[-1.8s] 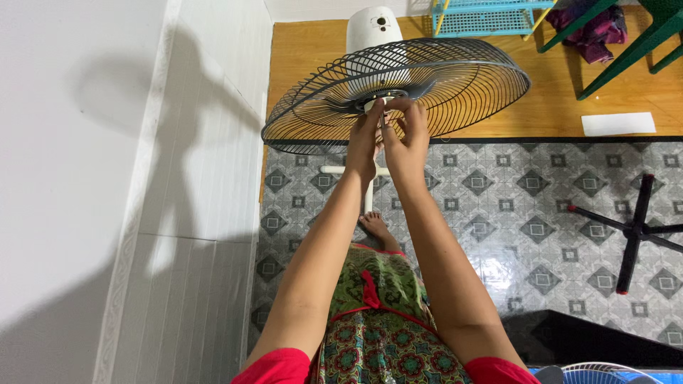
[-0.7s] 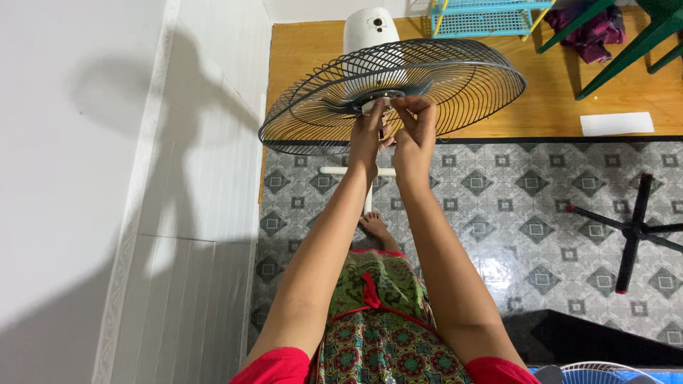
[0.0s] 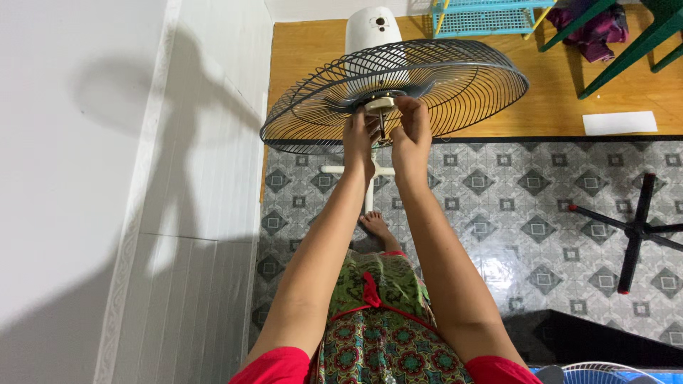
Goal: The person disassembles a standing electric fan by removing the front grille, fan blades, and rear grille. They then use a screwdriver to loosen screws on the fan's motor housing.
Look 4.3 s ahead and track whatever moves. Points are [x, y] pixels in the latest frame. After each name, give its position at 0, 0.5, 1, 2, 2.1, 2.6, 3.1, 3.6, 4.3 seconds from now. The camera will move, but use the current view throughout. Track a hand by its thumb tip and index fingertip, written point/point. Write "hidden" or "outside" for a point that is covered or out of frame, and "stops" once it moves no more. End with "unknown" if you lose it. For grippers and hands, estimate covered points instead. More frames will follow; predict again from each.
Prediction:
white plastic ring nut: [380, 105] [383, 101] [380, 105] [380, 103] [383, 102] [381, 101] [383, 116] [355, 164] [228, 168]
left hand: [359, 107]/[370, 110] [373, 99]/[395, 113] [363, 103]/[378, 110] [365, 106]/[379, 111] [373, 107]/[384, 112] [374, 103]/[385, 108] [365, 118]/[385, 121] [339, 164]/[354, 163] [262, 157]/[234, 151]
right hand: [396, 133]/[400, 101] [399, 133]/[409, 100] [395, 134]/[407, 94] [396, 136]/[402, 101] [396, 134]/[407, 98] [400, 126]/[407, 102] [397, 135]/[400, 115] [390, 178]/[391, 154] [445, 149]/[452, 139]

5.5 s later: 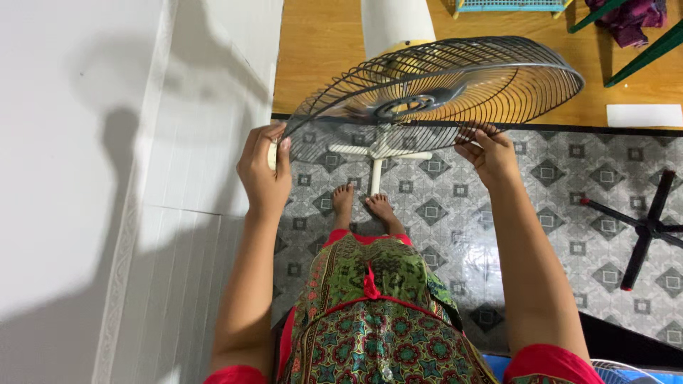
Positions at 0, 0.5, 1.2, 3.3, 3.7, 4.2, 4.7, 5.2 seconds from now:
white plastic ring nut: [272, 156] [262, 188] [447, 236] outside stops
dark wire rear fan grille: [422, 100] [441, 173] [500, 234] outside stops
left hand: [286, 138]/[283, 129] [286, 181]/[287, 181] [479, 291]/[500, 245] [431, 225]/[433, 218] [416, 184]/[421, 173] [419, 178]/[424, 169] [486, 198]/[483, 188] [565, 262]/[565, 254]
right hand: [480, 131]/[471, 126] [568, 197]/[540, 185] [637, 281]/[594, 265] unknown

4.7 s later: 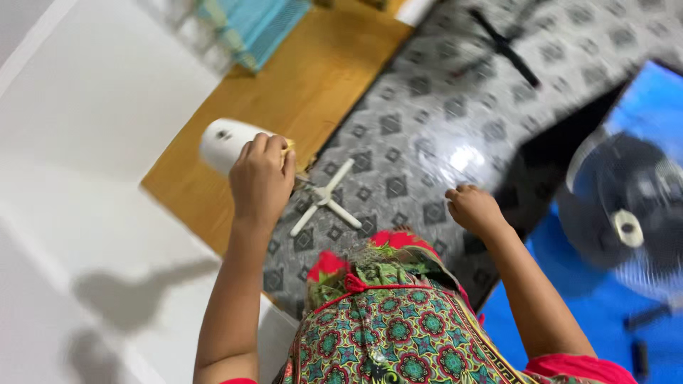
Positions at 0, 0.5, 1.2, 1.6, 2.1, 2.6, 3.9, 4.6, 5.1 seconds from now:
black T-handle screwdriver: hidden [595, 290] hidden hidden [291, 77] [111, 103] [106, 158] [115, 141] [85, 122]
left hand: [294, 155]/[285, 152] [361, 134]/[357, 130] [256, 161]/[252, 162] [219, 191]/[207, 182] [207, 217]/[174, 210] [232, 170]/[200, 173] [249, 171]/[228, 171] [177, 187]/[126, 171] [179, 155]/[152, 147]
right hand: [450, 205]/[449, 200] [487, 270]/[490, 267] [562, 274]/[580, 266] [543, 155]/[552, 141] [315, 82]/[312, 71] [174, 105]/[162, 100] [177, 152]/[153, 156] [178, 140]/[158, 141] [164, 113]/[161, 108]

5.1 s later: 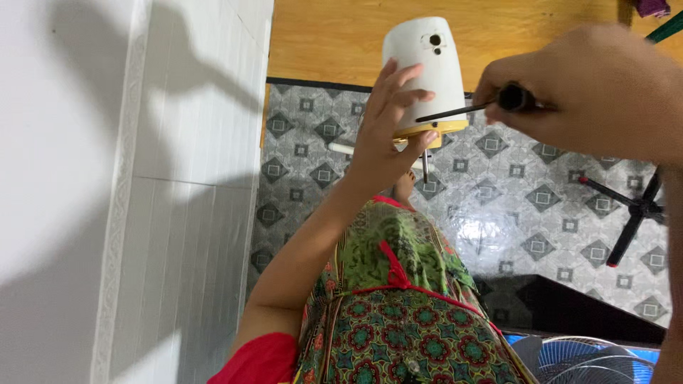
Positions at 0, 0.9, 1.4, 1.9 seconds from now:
black T-handle screwdriver: [491, 105] [473, 101] [463, 93] [456, 103]
left hand: [433, 133]/[428, 101] [434, 123]/[430, 115] stops
right hand: [497, 116]/[494, 98] [504, 94]/[505, 92] [500, 91]/[493, 88] [495, 96]/[487, 90]

